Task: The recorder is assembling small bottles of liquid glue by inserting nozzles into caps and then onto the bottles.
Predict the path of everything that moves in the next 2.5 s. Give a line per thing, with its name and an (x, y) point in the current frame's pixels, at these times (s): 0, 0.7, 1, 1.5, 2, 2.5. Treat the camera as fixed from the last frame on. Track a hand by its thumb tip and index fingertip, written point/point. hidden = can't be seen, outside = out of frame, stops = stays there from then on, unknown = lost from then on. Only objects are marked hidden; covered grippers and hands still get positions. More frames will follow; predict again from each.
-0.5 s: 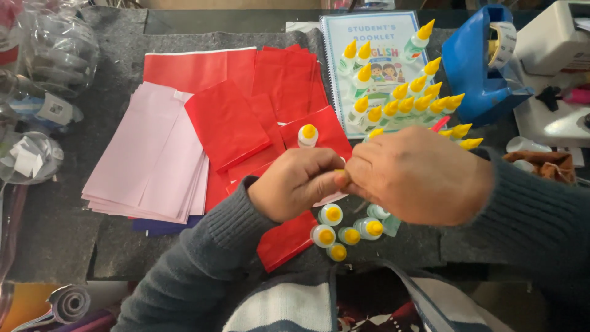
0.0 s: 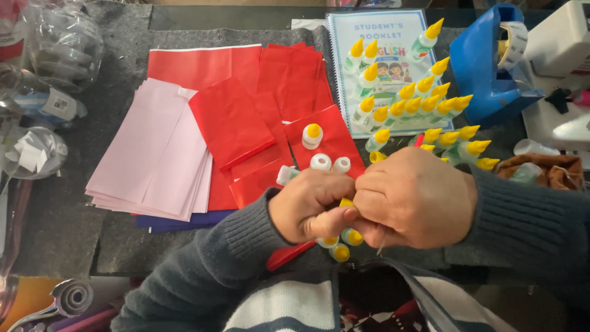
yellow glue bottle cap: (347, 204) (347, 191) (346, 184) (349, 199) (343, 163) (337, 175)
thin tool with red handle: (417, 148) (441, 138) (452, 134) (432, 126) (430, 113) hidden
left hand: (352, 214)/(351, 209) (354, 201)/(347, 209) (359, 199)/(355, 190) (359, 214)/(352, 208) (354, 172)/(345, 174) (330, 160)/(324, 184)
right hand: (360, 229)/(370, 212) (366, 219)/(373, 205) (376, 206)/(373, 188) (373, 226)/(387, 208) (362, 185)/(371, 172) (360, 193)/(374, 181)

